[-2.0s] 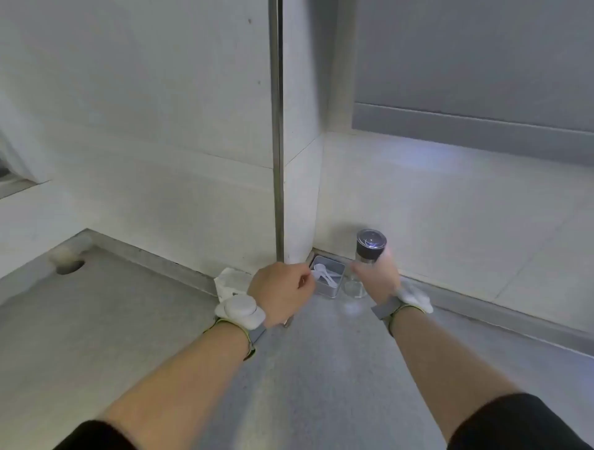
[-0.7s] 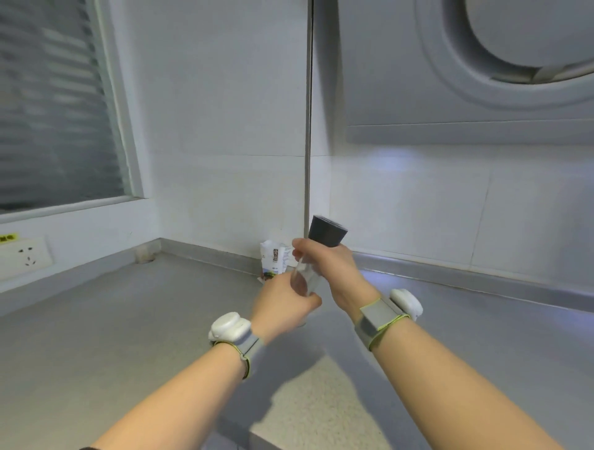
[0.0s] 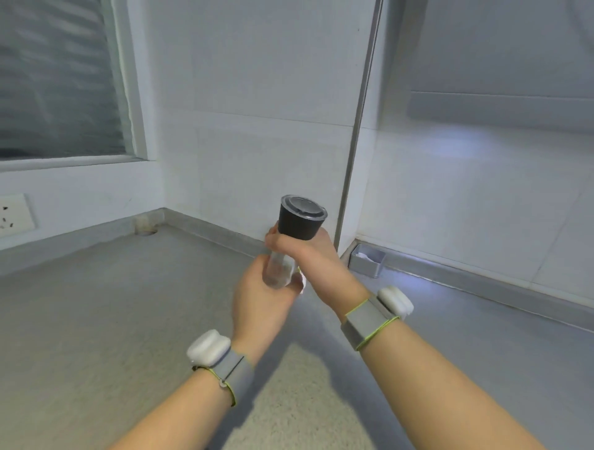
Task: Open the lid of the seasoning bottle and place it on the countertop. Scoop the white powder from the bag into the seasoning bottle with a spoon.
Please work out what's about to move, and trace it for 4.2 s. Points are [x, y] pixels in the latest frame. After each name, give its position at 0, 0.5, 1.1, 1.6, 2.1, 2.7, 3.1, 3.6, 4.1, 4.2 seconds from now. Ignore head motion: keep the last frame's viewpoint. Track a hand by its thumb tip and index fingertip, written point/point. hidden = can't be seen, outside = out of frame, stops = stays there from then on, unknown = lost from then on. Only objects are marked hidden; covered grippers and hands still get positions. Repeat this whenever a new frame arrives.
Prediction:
clear glass seasoning bottle: [278, 276] [303, 295] [312, 317] [313, 321] [311, 319] [309, 331] [300, 303] [300, 305] stops
black bottle lid: [301, 219] [325, 226] [331, 241] [341, 247] [333, 250] [351, 236] [356, 256] [333, 334] stops
left hand: [303, 275]/[291, 262] [320, 299]/[312, 294] [340, 325]/[333, 330] [344, 321]/[338, 325] [341, 317]/[333, 315] [344, 332]/[333, 327] [321, 294]/[316, 293] [323, 305]/[317, 298] [269, 312]/[291, 294] [269, 295]/[279, 276]
right hand: [267, 245]/[269, 241] [293, 250]/[300, 247] [303, 268]/[305, 264] [311, 273]/[313, 271] [305, 279]/[306, 274] [321, 260]/[318, 259] [344, 260]/[357, 264] [327, 354]/[344, 331] [327, 250]/[325, 232] [319, 246]/[314, 226]

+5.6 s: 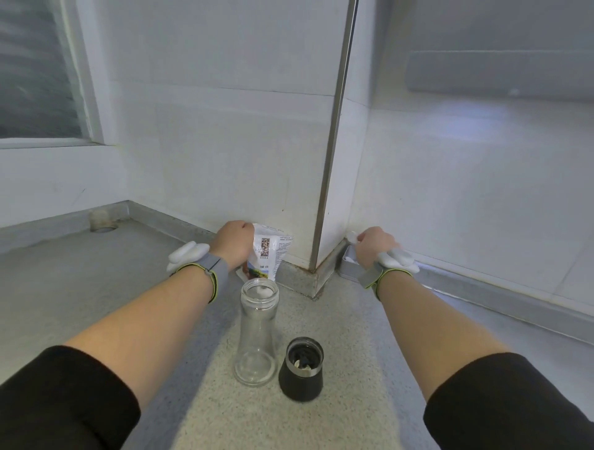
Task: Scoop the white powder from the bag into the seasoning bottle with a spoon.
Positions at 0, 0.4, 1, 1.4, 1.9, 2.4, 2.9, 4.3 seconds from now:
white printed bag of powder: [265, 253] [211, 282] [40, 446] hidden hidden outside outside outside
small white plastic spoon: [353, 238] [346, 232] [203, 243] [107, 280] [130, 268] [139, 257] [141, 274] [153, 262]
left hand: [244, 227]/[247, 242] [209, 224]/[211, 238] [166, 240]/[175, 256] [139, 265]/[152, 288] [168, 355]/[163, 296] [199, 334]/[196, 316] [211, 332]/[204, 294] [191, 350]/[192, 305]
right hand: [360, 248]/[359, 246] [347, 236]/[346, 246] [209, 254]/[267, 252] [179, 273]/[204, 263] [193, 264]/[210, 262] [192, 252]/[211, 262] [216, 283]/[169, 253] [188, 246]/[210, 254]

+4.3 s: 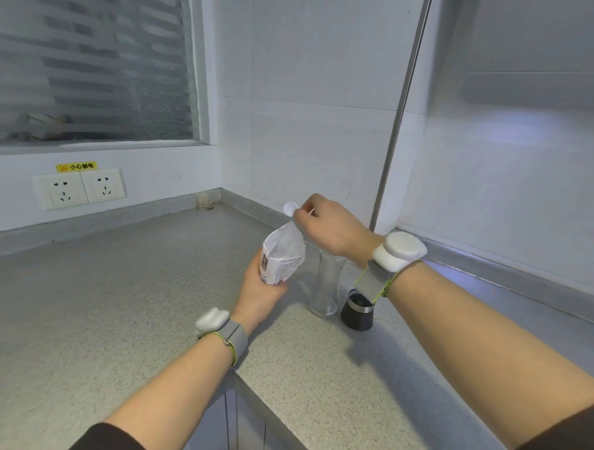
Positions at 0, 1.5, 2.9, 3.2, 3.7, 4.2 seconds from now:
white printed bag of powder: [282, 254] [285, 265] [292, 268] [299, 273] stops
small white plastic spoon: [293, 210] [299, 261] [350, 243] [358, 246] [352, 248] [327, 262]
left hand: [285, 282]/[289, 252] [283, 287]/[284, 250] [303, 299]/[287, 276] [307, 305]/[291, 282] [309, 306]/[291, 279] [308, 304]/[292, 273]
right hand: [293, 210]/[303, 218] [314, 252]/[321, 268] [377, 245]/[383, 257] [384, 244]/[383, 262] [369, 241]/[362, 243] [346, 252]/[341, 258]

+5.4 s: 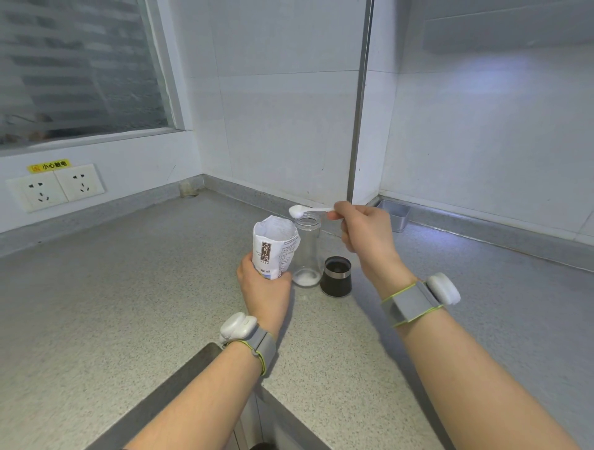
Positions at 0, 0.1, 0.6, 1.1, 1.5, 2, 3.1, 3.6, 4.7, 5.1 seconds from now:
small white plastic spoon: [310, 211] [317, 209] [316, 217] [289, 232] [291, 230] [293, 228] [312, 213] hidden [308, 210] [319, 216]
left hand: [287, 274]/[267, 259] [287, 274]/[266, 258] [287, 275]/[265, 258] [280, 274]/[258, 251] [293, 265]/[268, 241] [286, 271]/[263, 256] [283, 273]/[258, 259] [286, 266]/[262, 245] [281, 272]/[261, 260] [282, 271]/[261, 259]
right hand: [338, 208]/[329, 220] [345, 208]/[335, 218] [327, 209]/[326, 211] [301, 225]/[301, 225] [293, 243]/[308, 262] [317, 219]/[311, 231] [324, 206]/[327, 209] [291, 236]/[297, 240] [336, 209]/[327, 218] [344, 208]/[341, 225]

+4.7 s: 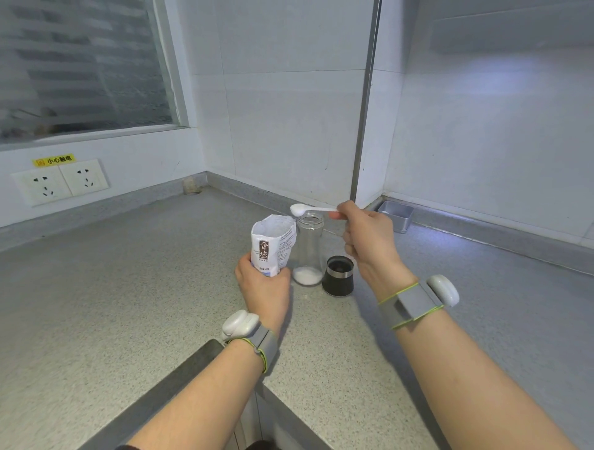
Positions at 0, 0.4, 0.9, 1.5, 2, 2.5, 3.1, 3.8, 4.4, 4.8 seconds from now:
white printed bag of powder: [272, 246] [273, 246] [274, 246] [285, 254] [281, 247] [275, 246] [275, 246] [276, 246] [293, 254] [283, 245]
small white plastic spoon: [312, 209] [322, 215] [316, 209] [305, 225] [296, 237] [315, 210] [319, 214] [299, 216] [304, 245] [302, 226]
left hand: [283, 271]/[263, 258] [284, 270]/[264, 256] [284, 271]/[262, 259] [288, 267]/[275, 245] [286, 272]/[267, 250] [282, 272]/[263, 256] [283, 271]/[263, 256] [281, 270]/[260, 250] [296, 269]/[280, 242] [290, 266]/[264, 248]
right hand: [340, 208]/[331, 217] [347, 207]/[344, 224] [328, 206]/[328, 210] [296, 237]/[306, 247] [308, 226]/[306, 237] [340, 210]/[333, 218] [331, 204]/[333, 213] [321, 202]/[321, 215] [306, 232]/[310, 252] [327, 214]/[320, 228]

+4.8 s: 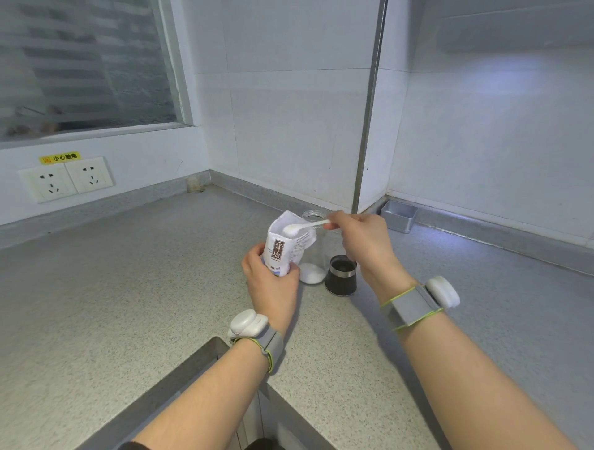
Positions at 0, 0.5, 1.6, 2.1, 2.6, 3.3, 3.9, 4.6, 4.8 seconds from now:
small white plastic spoon: [306, 225] [328, 210] hidden [301, 243] [306, 222] [324, 214] [298, 229] [302, 238] [303, 227]
right hand: [331, 213]/[324, 227] [357, 207]/[348, 219] [304, 231]/[314, 239] [309, 229]/[308, 250] [332, 210]/[323, 222] [338, 201]/[337, 209] [312, 216]/[311, 221] [316, 227]/[311, 238] [327, 217]/[320, 227]

